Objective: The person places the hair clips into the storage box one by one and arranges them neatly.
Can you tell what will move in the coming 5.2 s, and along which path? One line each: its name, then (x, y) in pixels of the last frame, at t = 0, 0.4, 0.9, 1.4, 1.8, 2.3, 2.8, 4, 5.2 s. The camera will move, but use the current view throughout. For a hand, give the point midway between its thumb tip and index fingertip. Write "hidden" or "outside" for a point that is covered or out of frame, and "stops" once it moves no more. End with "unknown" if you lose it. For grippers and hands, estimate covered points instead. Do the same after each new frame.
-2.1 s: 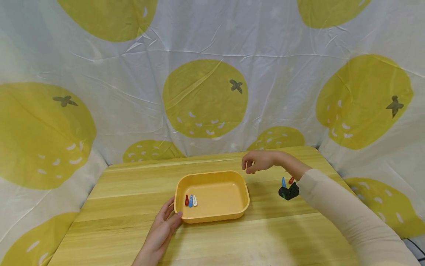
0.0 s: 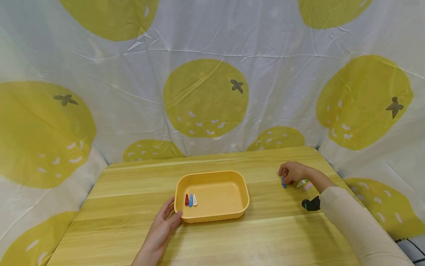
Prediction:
blue hair clip: (284, 183) (283, 182) (282, 181) (276, 176) (270, 173) (259, 172) (245, 173) (210, 190) (200, 200)
right hand: (278, 180) (278, 181) (277, 179) (273, 173) (266, 170) (255, 168) (241, 169) (204, 186) (194, 195)

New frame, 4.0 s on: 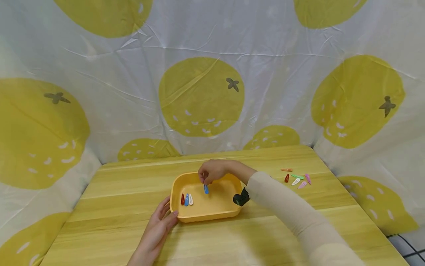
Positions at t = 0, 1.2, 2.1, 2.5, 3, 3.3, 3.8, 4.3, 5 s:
blue hair clip: (206, 189) (196, 200) stops
right hand: (200, 185) (191, 195) (196, 191) (203, 185) (212, 179) (219, 177) (233, 173) (248, 169) (274, 168)

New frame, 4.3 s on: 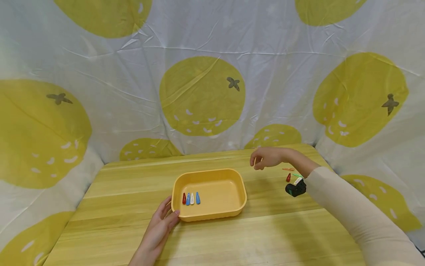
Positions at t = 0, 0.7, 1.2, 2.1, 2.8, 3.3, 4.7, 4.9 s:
light pink hair clip: (304, 184) (304, 184) (304, 184) (303, 184) (299, 182) (292, 174) (260, 169) (256, 170)
right hand: (249, 168) (275, 167) (291, 174) (299, 188) (299, 185) (288, 175) (254, 165) (250, 166)

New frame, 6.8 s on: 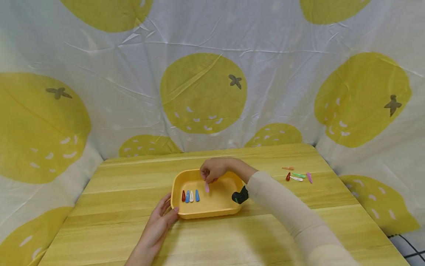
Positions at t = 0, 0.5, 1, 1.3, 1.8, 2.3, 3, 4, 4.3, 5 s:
light pink hair clip: (207, 188) (202, 194) stops
right hand: (202, 183) (197, 188) (197, 192) (196, 192) (197, 192) (198, 188) (211, 177) (237, 164) (249, 161) (274, 159)

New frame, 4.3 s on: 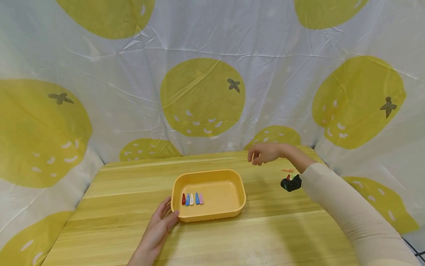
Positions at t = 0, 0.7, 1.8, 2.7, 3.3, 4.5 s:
bright pink hair clip: (308, 179) (308, 179) (308, 179) (305, 174) (300, 164) (269, 162)
right hand: (248, 163) (273, 161) (302, 171) (304, 178) (296, 166) (265, 163)

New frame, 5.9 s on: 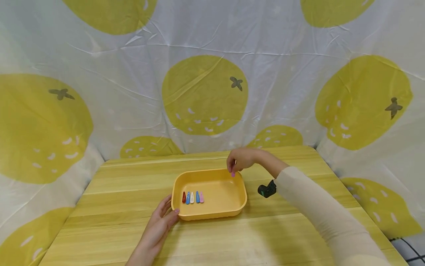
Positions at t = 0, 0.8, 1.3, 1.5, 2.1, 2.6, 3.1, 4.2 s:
bright pink hair clip: (233, 173) (213, 185) (206, 195) stops
right hand: (228, 174) (207, 186) (201, 198) (201, 200) (201, 198) (201, 198) (200, 196) (203, 194)

